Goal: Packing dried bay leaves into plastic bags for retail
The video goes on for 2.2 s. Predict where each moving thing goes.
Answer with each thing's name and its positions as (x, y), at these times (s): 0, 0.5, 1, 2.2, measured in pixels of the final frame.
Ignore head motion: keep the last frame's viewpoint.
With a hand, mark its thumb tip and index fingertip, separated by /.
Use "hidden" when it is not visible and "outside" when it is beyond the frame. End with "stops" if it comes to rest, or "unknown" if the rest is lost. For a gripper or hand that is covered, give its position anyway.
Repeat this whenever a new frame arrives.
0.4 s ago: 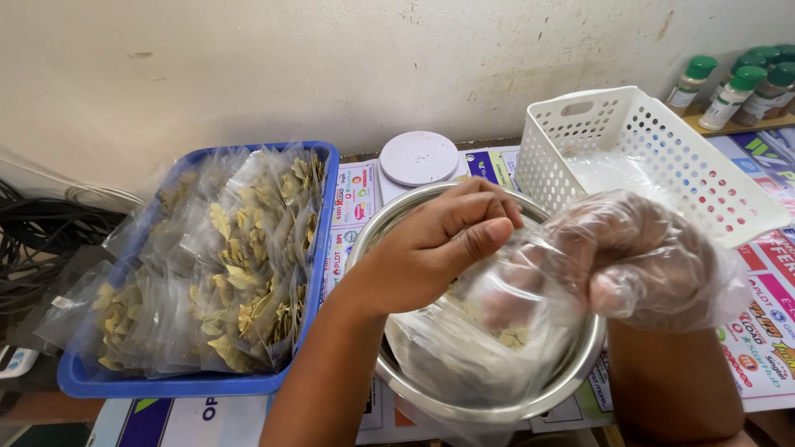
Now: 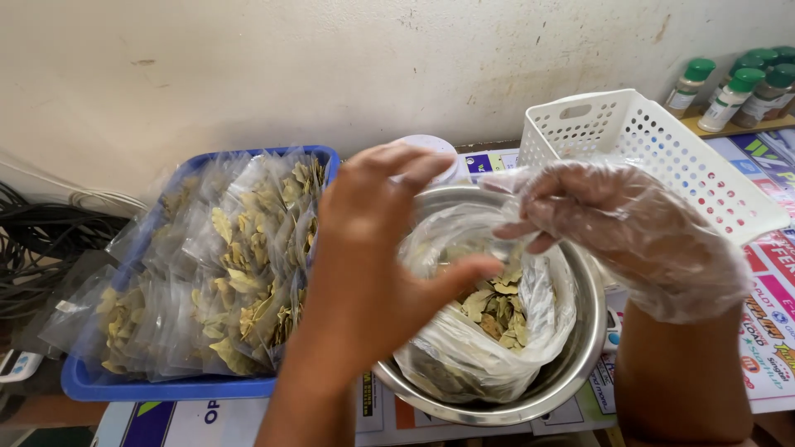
small clear plastic bag: (478, 230) (476, 233) (479, 228) (392, 200)
left hand: (487, 263)/(453, 163) (478, 286)/(491, 157) (480, 282)/(496, 166) (404, 244)/(370, 139)
right hand: (528, 210)/(508, 216) (527, 208)/(512, 205) (500, 246)/(480, 241) (437, 333)/(409, 288)

